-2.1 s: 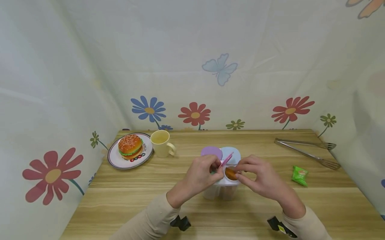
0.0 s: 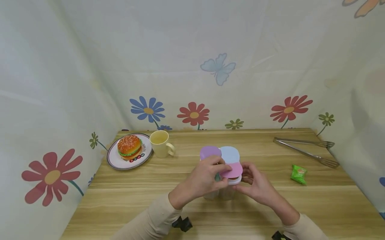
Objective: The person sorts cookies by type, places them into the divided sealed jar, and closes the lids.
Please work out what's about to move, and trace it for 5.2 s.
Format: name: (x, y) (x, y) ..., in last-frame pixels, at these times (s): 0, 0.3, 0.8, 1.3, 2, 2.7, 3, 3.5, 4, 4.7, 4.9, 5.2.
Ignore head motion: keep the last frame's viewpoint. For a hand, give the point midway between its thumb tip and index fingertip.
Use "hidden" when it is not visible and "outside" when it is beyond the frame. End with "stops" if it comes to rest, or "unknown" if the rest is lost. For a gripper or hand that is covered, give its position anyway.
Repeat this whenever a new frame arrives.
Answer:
left hand: (225, 173) (226, 175) (228, 176) (232, 177) (232, 180) (229, 179) (220, 169) (198, 155) (195, 158) (199, 160) stops
right hand: (231, 174) (228, 175) (227, 177) stops

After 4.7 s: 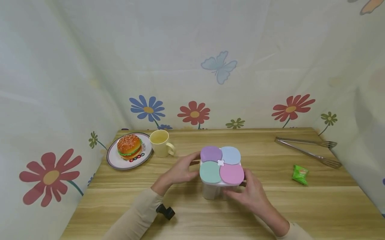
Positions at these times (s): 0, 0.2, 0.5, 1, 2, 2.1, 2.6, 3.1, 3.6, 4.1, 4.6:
left hand: (199, 160) (200, 160) (201, 159) (201, 159) (203, 169) (203, 170) (204, 175) (204, 177) (204, 178) (204, 179) (203, 181)
right hand: (226, 180) (226, 180) (226, 179) (226, 179) (231, 175) (231, 174) (231, 172) (231, 171) (231, 168) (233, 166) (232, 164)

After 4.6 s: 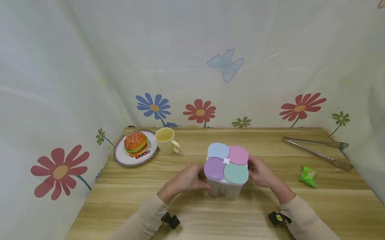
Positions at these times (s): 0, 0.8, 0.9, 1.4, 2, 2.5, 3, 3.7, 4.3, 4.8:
left hand: (208, 180) (210, 182) (210, 182) (209, 182) (207, 170) (218, 171) (230, 176) (235, 178) stops
right hand: (237, 163) (235, 161) (235, 161) (236, 162) (245, 159) (258, 156) (272, 155) (287, 156) (298, 160) (302, 164)

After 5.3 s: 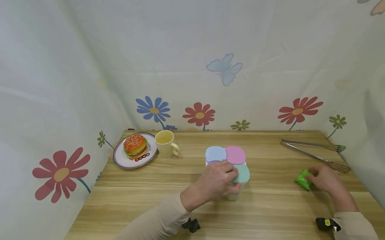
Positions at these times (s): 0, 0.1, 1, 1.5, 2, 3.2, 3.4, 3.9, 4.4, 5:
green cookie packet: (304, 179) (304, 180) (291, 177) (283, 172) (275, 169) (262, 163) (261, 163) (259, 164) (253, 165) (247, 166)
left hand: (233, 179) (232, 179) (232, 176) (233, 175) (230, 171) (228, 168) (228, 167) (228, 166) stops
right hand: (301, 170) (300, 171) (290, 168) (281, 163) (273, 159) (261, 155) (261, 155) (260, 155) (256, 155) (249, 157)

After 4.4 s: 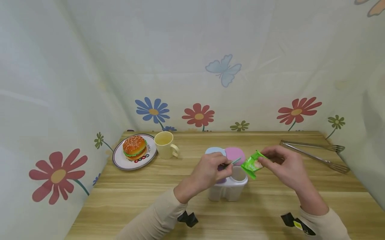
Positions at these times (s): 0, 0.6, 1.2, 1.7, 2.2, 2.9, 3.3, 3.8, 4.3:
green cookie packet: (252, 165) (246, 166) (242, 168) (239, 171) (236, 173) hidden hidden hidden hidden
left hand: (226, 166) (226, 164) (225, 165) (225, 165) (225, 164) (225, 165) (227, 165) (230, 168) (231, 172)
right hand: (255, 156) (249, 157) (244, 161) (239, 166) (236, 172) (236, 177) (237, 176) (239, 174) (240, 171)

